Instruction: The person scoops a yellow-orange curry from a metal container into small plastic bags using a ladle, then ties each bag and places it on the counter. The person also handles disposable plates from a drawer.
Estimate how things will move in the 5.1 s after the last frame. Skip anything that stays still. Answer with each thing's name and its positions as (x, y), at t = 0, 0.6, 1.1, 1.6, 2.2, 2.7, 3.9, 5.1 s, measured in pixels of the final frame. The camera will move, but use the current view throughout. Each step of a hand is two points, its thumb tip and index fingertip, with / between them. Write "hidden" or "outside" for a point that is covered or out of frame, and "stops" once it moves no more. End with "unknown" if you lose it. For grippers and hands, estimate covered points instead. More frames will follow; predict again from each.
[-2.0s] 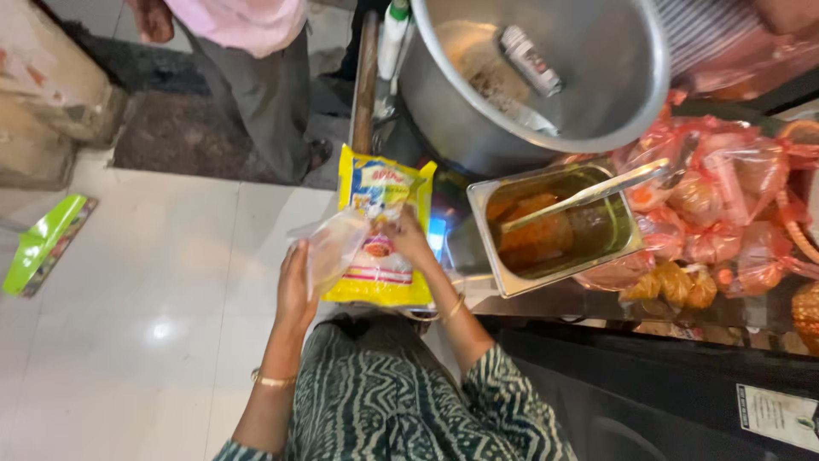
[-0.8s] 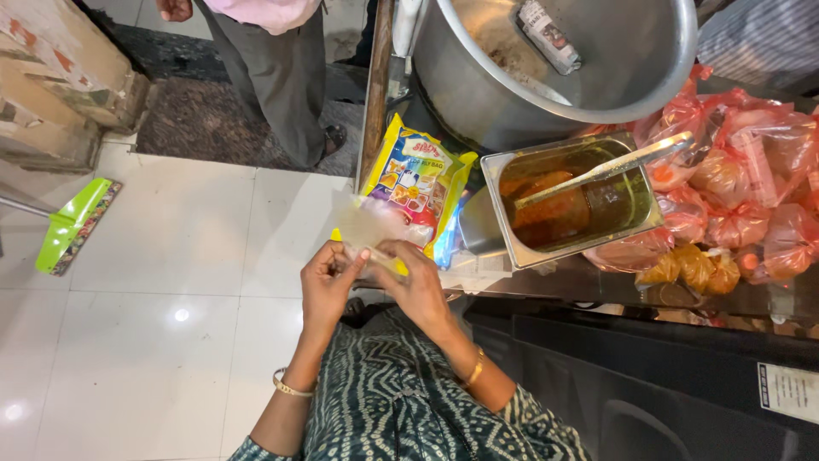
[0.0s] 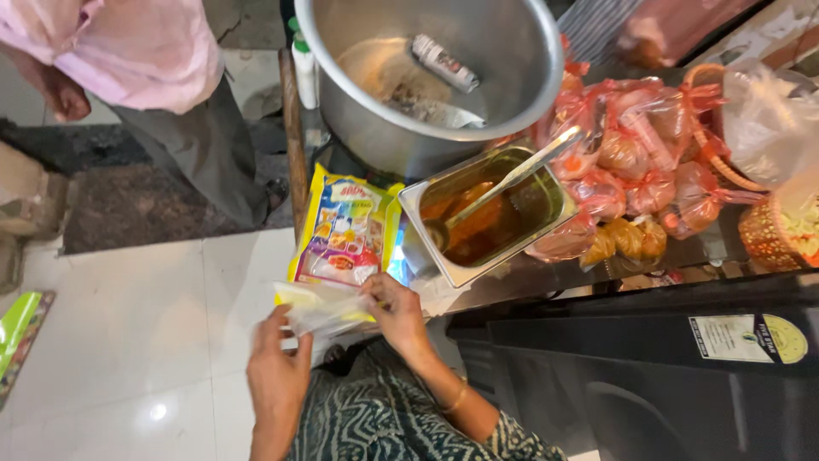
small clear plastic bag: (322, 309) (337, 319) (350, 297) (411, 295) (410, 260) (431, 248) (440, 235) (454, 203)
long steel ladle: (504, 186) (504, 186) (504, 186) (504, 186) (490, 188) (542, 227) (570, 236) (589, 259)
left hand: (300, 333)/(289, 306) (332, 349)/(317, 324) (320, 342)/(355, 319) (410, 341)/(439, 305) (390, 283)/(392, 240) (417, 270)/(409, 224) (429, 253)/(428, 208) (446, 224)/(441, 171)
right hand: (364, 302)/(363, 289) (362, 330)/(370, 316) (393, 311)/(378, 286) (420, 334)/(414, 323) (577, 132)/(577, 124) (573, 268)/(564, 252) (624, 243)/(619, 235) (665, 274)/(676, 270)

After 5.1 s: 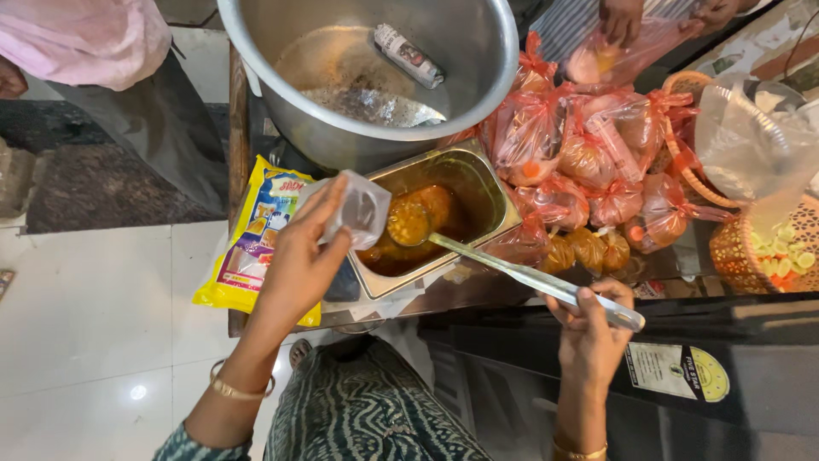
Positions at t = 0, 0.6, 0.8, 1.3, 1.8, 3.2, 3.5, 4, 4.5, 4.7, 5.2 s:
small clear plastic bag: (356, 211) (443, 197) (451, 202) (432, 188) (409, 189) (395, 204) (407, 206) (404, 206) (340, 239) (281, 289) (309, 302)
long steel ladle: (512, 270) (651, 267) (631, 278) (547, 284) (612, 266) (578, 270) (601, 281) (574, 271) (481, 239) (453, 206) (453, 206)
left hand: (346, 234)/(342, 177) (441, 226)/(438, 159) (453, 223)/(443, 160) (434, 215)/(421, 153) (412, 215)/(396, 153) (398, 234)/(378, 167) (412, 234)/(397, 171) (406, 232)/(391, 174) (327, 283)/(313, 202) (282, 327)/(258, 254) (291, 315)/(294, 297)
right hand: (586, 290)/(599, 285) (794, 347)/outside (752, 334)/(786, 343) (626, 365)/(614, 355) (705, 335)/(730, 336) (671, 307)/(683, 307) (713, 349)/(747, 356) (671, 339)/(688, 333) (558, 272)/(592, 245) (479, 344)/(469, 339) (327, 302)/(322, 299)

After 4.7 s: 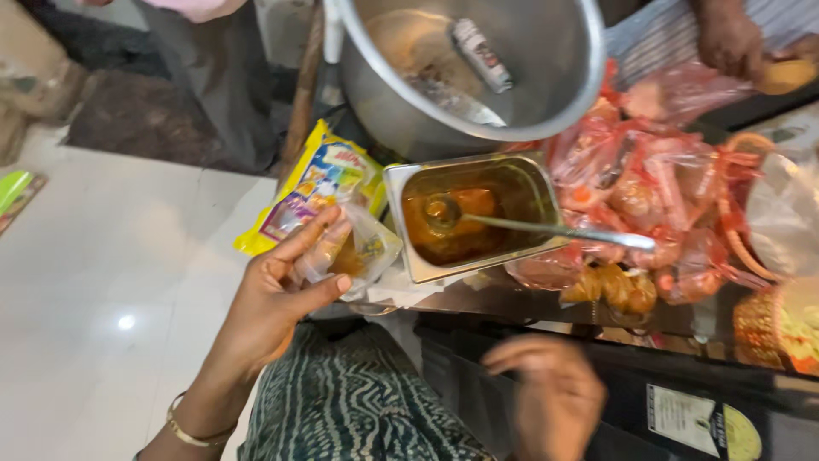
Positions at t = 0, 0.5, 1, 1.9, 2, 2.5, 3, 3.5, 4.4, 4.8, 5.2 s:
small clear plastic bag: (349, 251) (347, 274) (359, 285) (303, 274) (292, 273) (287, 314) (283, 277) (297, 293) (376, 356) (521, 403) (670, 283)
left hand: (345, 288)/(334, 213) (329, 282)/(332, 266) (335, 280)/(308, 239) (292, 289)/(251, 209) (285, 284)/(243, 198) (277, 317)/(236, 224) (281, 264)/(211, 215) (291, 283)/(211, 221) (363, 330)/(320, 248) (478, 393)/(494, 323) (492, 367)/(500, 317)
right hand: (528, 351)/(517, 344) (368, 277)/(363, 274) (391, 279)/(388, 275) (370, 250)/(375, 230) (353, 268)/(356, 224) (356, 267)/(350, 256) (308, 270)/(300, 263) (313, 257)/(301, 242) (390, 341)/(382, 322) (546, 377)/(543, 368) (684, 301)/(683, 298)

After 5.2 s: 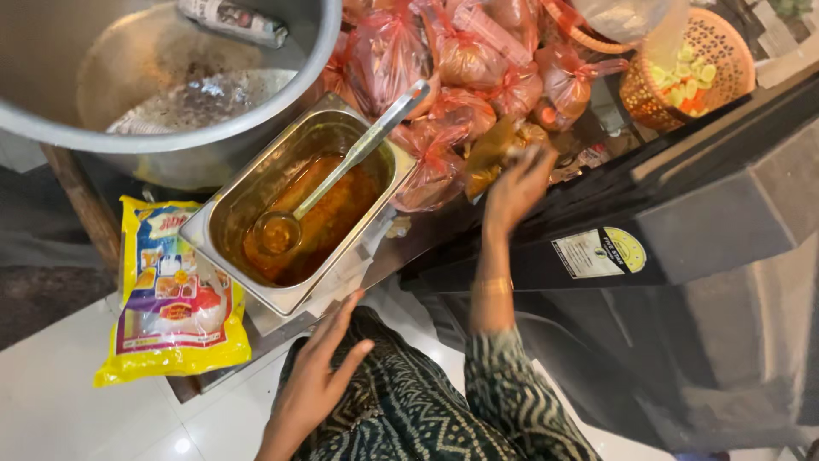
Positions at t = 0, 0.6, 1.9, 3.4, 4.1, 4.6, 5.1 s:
small clear plastic bag: hidden hidden (166, 273) (287, 388) (418, 345) (405, 372) (406, 375)
yellow printed packet of bags: (175, 292) (175, 292) (214, 332) (179, 295) stops
left hand: (368, 344)/(353, 292) (165, 389)/(144, 368) (239, 345)/(199, 318) (250, 387)/(256, 362) (411, 372)/(393, 385) (380, 389)/(375, 371) (400, 388)/(388, 363)
right hand: (523, 151)/(522, 149) (374, 299)/(374, 297) (203, 285)/(187, 280) (307, 350)/(306, 340) (443, 362)/(458, 335) (435, 370)/(437, 351) (423, 394)/(439, 376)

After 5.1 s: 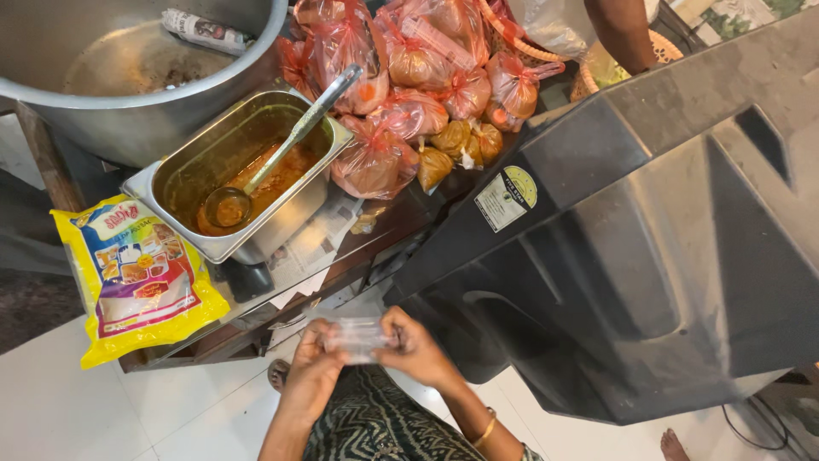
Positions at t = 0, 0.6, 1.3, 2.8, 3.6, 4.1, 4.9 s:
small clear plastic bag: (354, 339) (337, 329) (299, 347) (135, 277) (137, 243) (124, 249) (128, 257)
long steel ladle: (288, 143) (288, 143) (288, 143) (257, 187) (306, 164) (268, 170) (205, 200)
left hand: (350, 354)/(338, 330) (318, 350)/(337, 325) (272, 368)/(289, 320) (118, 316)/(110, 269) (124, 279)/(116, 234) (122, 280)/(91, 239) (137, 287)/(96, 243)
right hand: (371, 356)/(385, 337) (372, 331)/(355, 308) (349, 321)/(341, 315) (256, 222)/(261, 209) (373, 148)/(371, 157) (343, 191)/(338, 185) (282, 213)/(279, 205)

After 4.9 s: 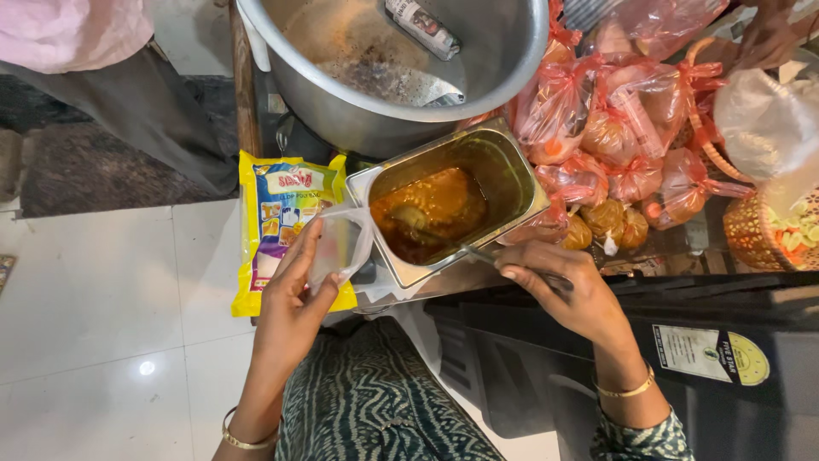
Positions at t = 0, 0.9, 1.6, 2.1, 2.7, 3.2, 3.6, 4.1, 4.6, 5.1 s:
small clear plastic bag: (338, 245) (398, 182) (475, 180) (467, 183) (447, 182) (463, 208) (469, 238) (479, 249) (487, 246) (495, 264)
long steel ladle: (476, 254) (564, 267) (741, 297) (737, 336) (702, 320) (601, 242) stops
left hand: (336, 277)/(316, 220) (388, 218)/(374, 148) (474, 205)/(467, 144) (468, 207)/(458, 139) (453, 204)/(442, 144) (461, 226)/(465, 169) (463, 258)/(472, 187) (485, 273)/(497, 206) (486, 279)/(500, 208) (494, 289)/(506, 217)
right hand: (507, 272)/(502, 260) (672, 292)/(648, 297) outside/(804, 363) (727, 390)/(703, 365) (714, 362)/(679, 356) (668, 233)/(727, 223) (504, 255)/(507, 237) (490, 234)/(494, 218) (569, 289)/(578, 271) (509, 259)/(514, 241)

